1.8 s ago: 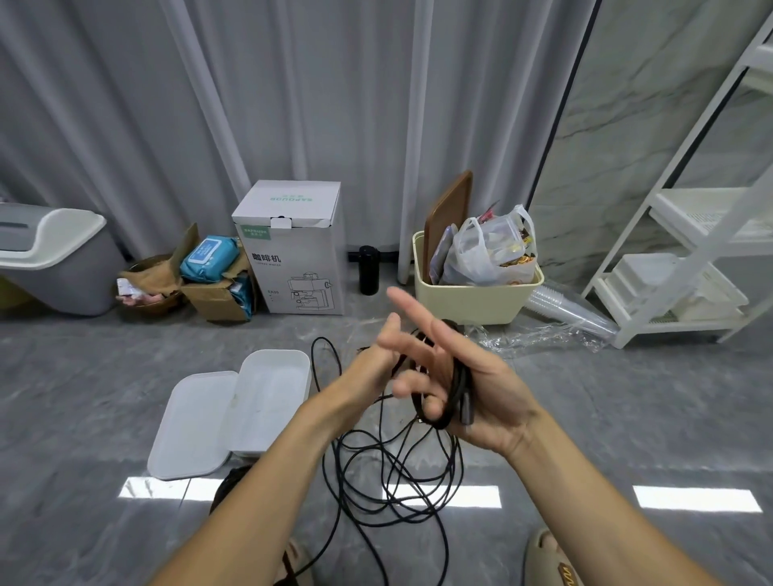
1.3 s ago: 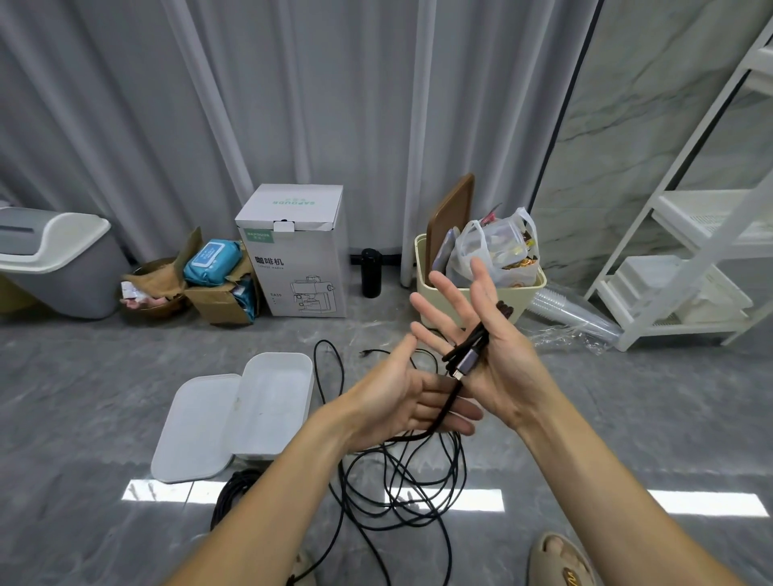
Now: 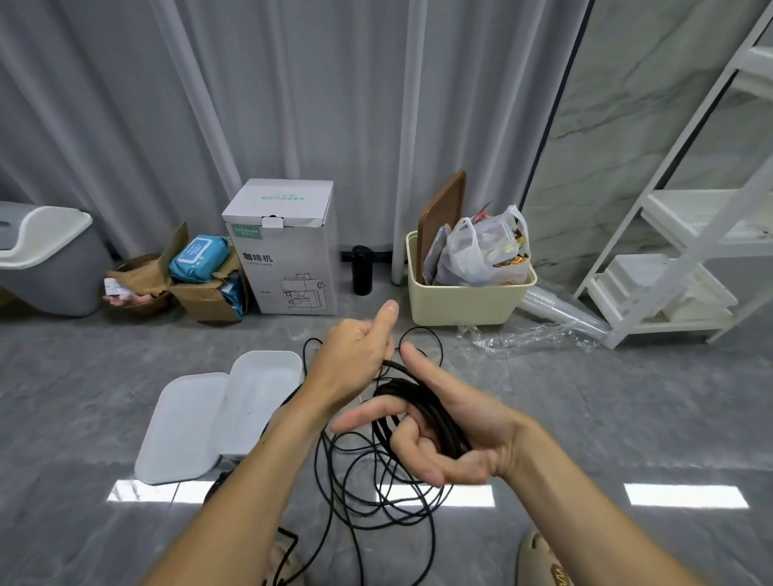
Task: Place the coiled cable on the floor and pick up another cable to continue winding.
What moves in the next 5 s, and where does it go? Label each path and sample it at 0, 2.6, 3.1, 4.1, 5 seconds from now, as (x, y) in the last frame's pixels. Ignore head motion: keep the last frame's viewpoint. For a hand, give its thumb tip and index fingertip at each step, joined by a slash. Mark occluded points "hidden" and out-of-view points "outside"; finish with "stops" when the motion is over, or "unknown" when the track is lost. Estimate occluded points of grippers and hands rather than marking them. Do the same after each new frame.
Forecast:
thick black cable: (430, 411) (442, 376) (467, 341) (425, 405) (461, 354)
left hand: (396, 298)/(380, 363) (404, 324)/(426, 324) (406, 330)/(459, 394) (392, 307)/(391, 371) (403, 327)/(450, 379)
right hand: (401, 351)/(331, 434) (411, 324)/(403, 262) (454, 286)/(482, 244) (397, 344)/(358, 443) (444, 305)/(453, 238)

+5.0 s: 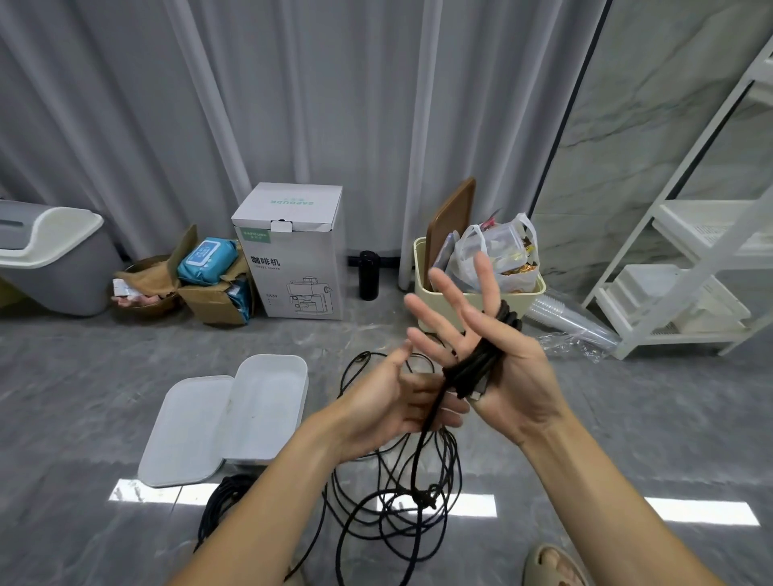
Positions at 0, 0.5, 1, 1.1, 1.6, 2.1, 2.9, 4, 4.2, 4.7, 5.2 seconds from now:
thick black cable: (473, 365) (513, 328) (454, 412) (452, 414) (458, 393) (465, 377) (479, 346) (501, 329) (518, 320) (548, 319) (573, 317)
left hand: (414, 336)/(460, 389) (420, 343)/(459, 418) (425, 334)/(414, 407) (418, 323)/(406, 397) (428, 328)/(413, 377) (415, 350)/(447, 344) (414, 378)/(441, 412) (359, 284)/(367, 297) (369, 281)/(363, 347) (385, 323)/(392, 357) (406, 378)/(418, 362)
right hand: (458, 315)/(467, 246) (458, 325)/(483, 265) (420, 351)/(409, 413) (418, 349)/(386, 427) (422, 425)/(347, 375) (450, 316)/(437, 251) (433, 362)/(421, 318) (438, 350)/(450, 360) (449, 334)/(461, 345) (470, 317)/(477, 331) (496, 296)/(505, 313)

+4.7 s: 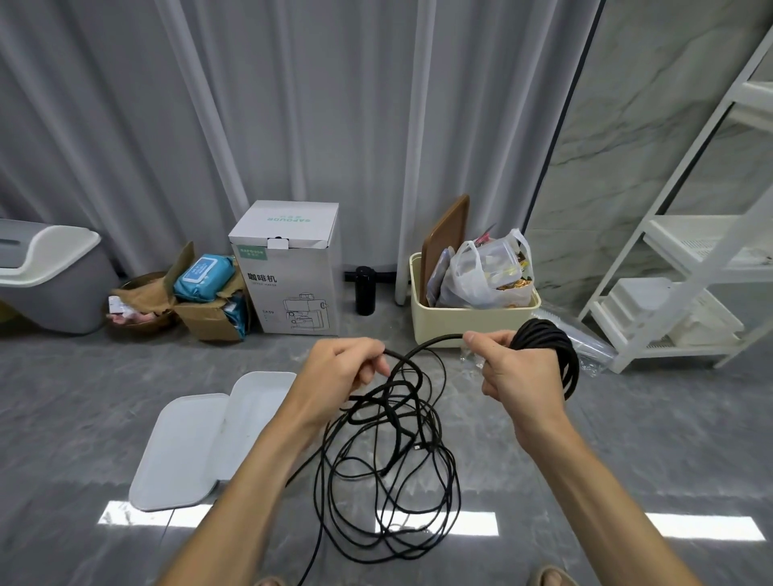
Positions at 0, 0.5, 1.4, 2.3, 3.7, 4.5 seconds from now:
thick black cable: (541, 338) (565, 336) (537, 325) (494, 365) (483, 385) (465, 386)
left hand: (380, 343)/(387, 378) (401, 397)/(414, 381) (410, 386)/(393, 374) (364, 372)/(374, 346) (400, 311)/(415, 297) (448, 414)/(457, 409)
right hand: (464, 336)/(471, 350) (490, 315)/(499, 333) (469, 305)/(477, 321) (515, 270)/(497, 284) (462, 294)/(451, 320) (457, 322)/(434, 259)

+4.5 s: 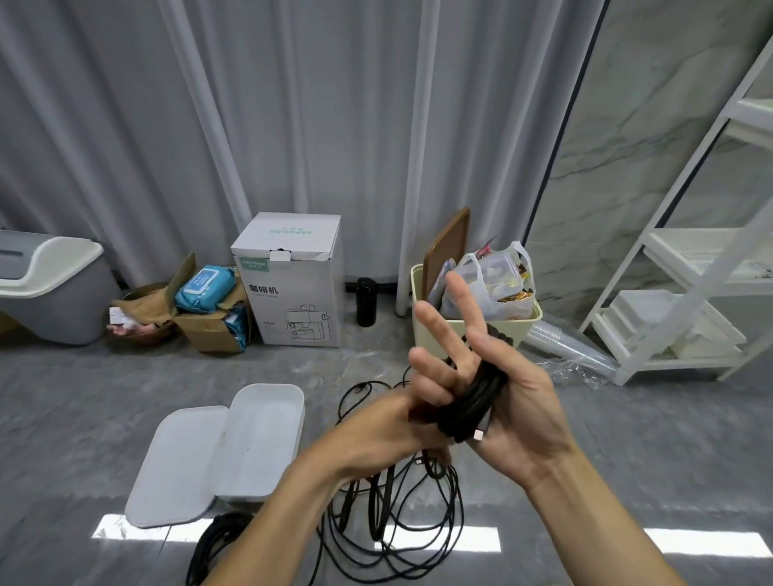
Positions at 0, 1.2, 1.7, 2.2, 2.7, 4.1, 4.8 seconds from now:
thick black cable: (471, 405) (491, 368) (478, 389) (485, 374) (492, 386) (509, 379) (517, 334)
left hand: (453, 432)/(462, 426) (436, 399)/(436, 371) (411, 355)/(402, 325) (412, 386)/(403, 317) (358, 368)/(390, 359) (397, 365)/(371, 380) (360, 347)/(382, 325)
right hand: (464, 342)/(439, 277) (468, 323)/(479, 276) (429, 367)/(415, 320) (456, 344)/(432, 320) (457, 364)/(436, 342) (516, 286)/(487, 270) (567, 254)/(504, 241)

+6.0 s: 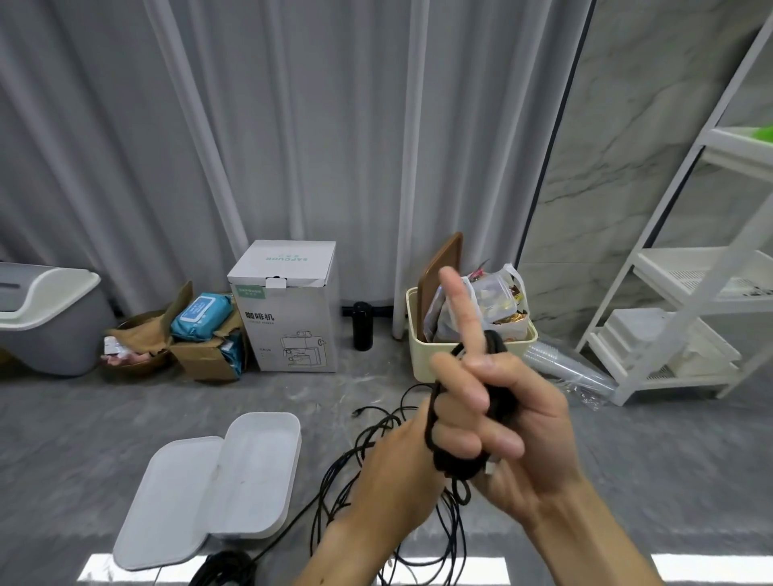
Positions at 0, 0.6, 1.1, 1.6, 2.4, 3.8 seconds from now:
thick black cable: (483, 405) (519, 361) (483, 387) (487, 404) (509, 378) (493, 394)
left hand: (465, 459)/(468, 457) (409, 465)/(460, 460) (416, 449)/(438, 447) (392, 463)/(397, 452) (360, 396)/(386, 397) (381, 379)/(391, 397)
right hand: (450, 361)/(444, 275) (448, 354)/(483, 281) (425, 410)/(427, 341) (409, 453)/(399, 418) (429, 407)/(445, 426) (436, 424)/(433, 440)

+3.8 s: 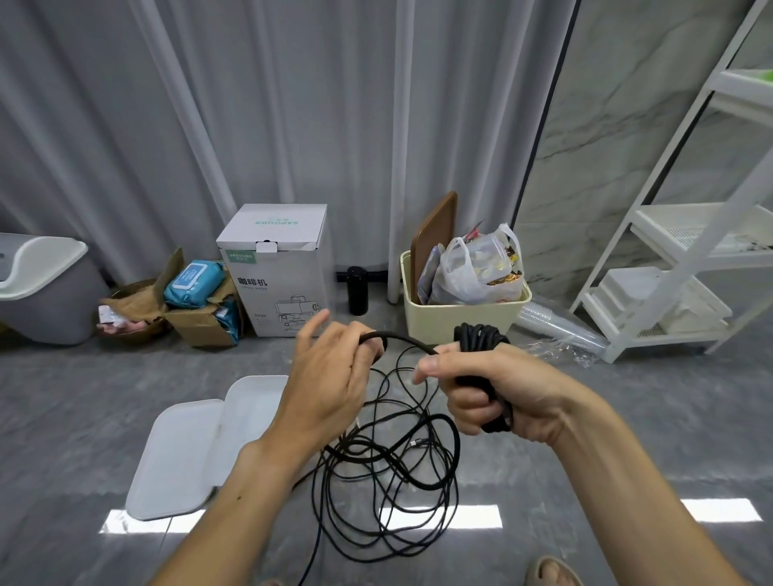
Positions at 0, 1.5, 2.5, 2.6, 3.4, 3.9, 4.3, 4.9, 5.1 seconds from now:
thick black cable: (478, 343) (413, 393) (447, 360) (467, 353) (438, 369) (440, 364) (449, 354) (475, 336) (488, 356)
left hand: (368, 332)/(379, 351) (407, 343)/(416, 340) (318, 341)/(292, 321) (282, 347)/(252, 318) (343, 297)/(363, 295) (384, 346)/(350, 341) (362, 324)/(370, 313) (443, 392)/(420, 420) (448, 384)/(460, 410)
right hand: (420, 372)/(418, 388) (419, 353)/(347, 346) (458, 320)/(412, 280) (476, 315)/(430, 272) (443, 336)/(390, 299) (446, 329)/(394, 292) (462, 318)/(412, 275) (495, 287)/(466, 239) (512, 275)/(498, 231)

